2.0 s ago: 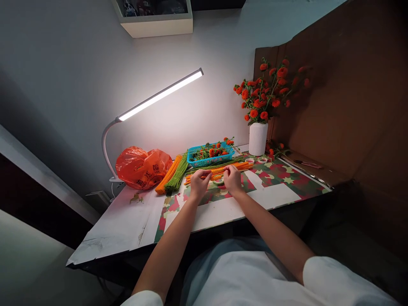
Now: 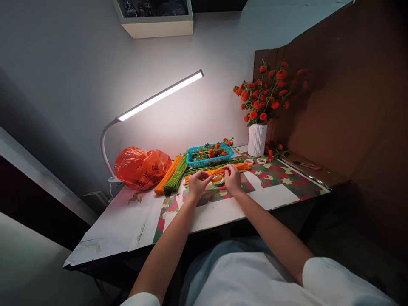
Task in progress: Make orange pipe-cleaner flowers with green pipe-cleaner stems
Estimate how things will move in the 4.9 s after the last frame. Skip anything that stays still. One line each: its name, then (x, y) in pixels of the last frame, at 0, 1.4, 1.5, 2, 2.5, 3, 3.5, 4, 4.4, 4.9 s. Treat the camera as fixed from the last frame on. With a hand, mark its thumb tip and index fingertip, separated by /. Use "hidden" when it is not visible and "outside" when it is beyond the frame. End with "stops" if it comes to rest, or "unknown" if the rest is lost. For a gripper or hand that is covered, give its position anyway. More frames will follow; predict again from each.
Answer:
right hand: (227, 169)/(223, 170) (224, 173)/(220, 174) stops

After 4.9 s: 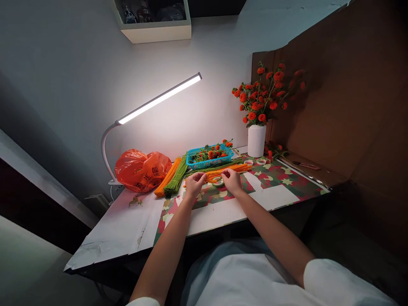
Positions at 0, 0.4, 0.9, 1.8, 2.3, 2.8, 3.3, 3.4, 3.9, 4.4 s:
orange pipe-cleaner flower with green stems: (213, 174) (209, 174) (204, 177) (208, 167) (202, 175) (198, 175) (199, 174) (199, 174) (205, 179) (206, 178)
left hand: (208, 175)/(207, 177) (202, 173)/(202, 175) (198, 172)/(198, 174) (201, 169)/(208, 169) (211, 176)/(207, 180) (200, 170)/(197, 174) (198, 168)/(200, 172) (197, 166)/(201, 171) (199, 168)/(210, 177) (204, 170)/(211, 175)
right hand: (222, 174)/(221, 175) (221, 173)/(219, 174) (212, 183)/(214, 188) (216, 174)/(218, 180) (211, 181)/(216, 187) stops

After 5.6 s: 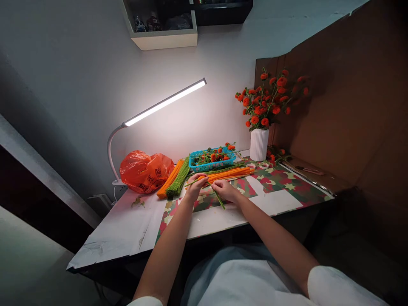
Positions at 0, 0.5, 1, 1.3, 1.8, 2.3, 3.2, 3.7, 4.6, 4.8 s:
left hand: (209, 178)/(205, 177) (212, 183)/(210, 177) (211, 184)/(208, 182) (208, 182)/(206, 181) (209, 182)/(206, 180) (205, 175)/(204, 173) (200, 171)/(204, 174) (208, 174)/(210, 177) (211, 178)/(210, 174) (212, 179)/(211, 176)

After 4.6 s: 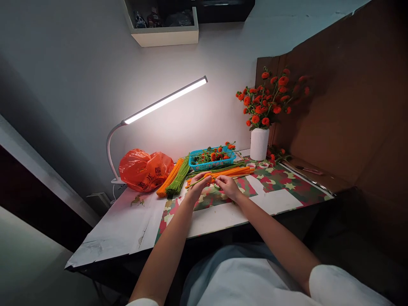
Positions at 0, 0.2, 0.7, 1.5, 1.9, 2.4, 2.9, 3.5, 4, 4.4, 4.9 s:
orange pipe-cleaner flower with green stems: (212, 179) (212, 179) (212, 179) (214, 175) (216, 177) (211, 189) (209, 193) (206, 191) (210, 182) (209, 172) (205, 173)
left hand: (211, 177)/(210, 173) (212, 178)/(212, 175) (213, 180)/(213, 177) (209, 172)/(209, 178) (214, 184)/(217, 185) (216, 183)/(214, 187) (213, 188)/(212, 196) (210, 185)/(209, 195) (209, 181)/(209, 189) (207, 174)/(209, 172) (202, 171)/(201, 172)
right hand: (214, 179)/(217, 184) (215, 180)/(216, 185) (215, 181)/(216, 186) (219, 174)/(221, 180) (222, 174)/(224, 180) (215, 183)/(217, 188) (216, 188)/(218, 190) (217, 180)/(223, 188) (221, 177)/(225, 184) (217, 177)/(218, 182) (218, 177)/(219, 185)

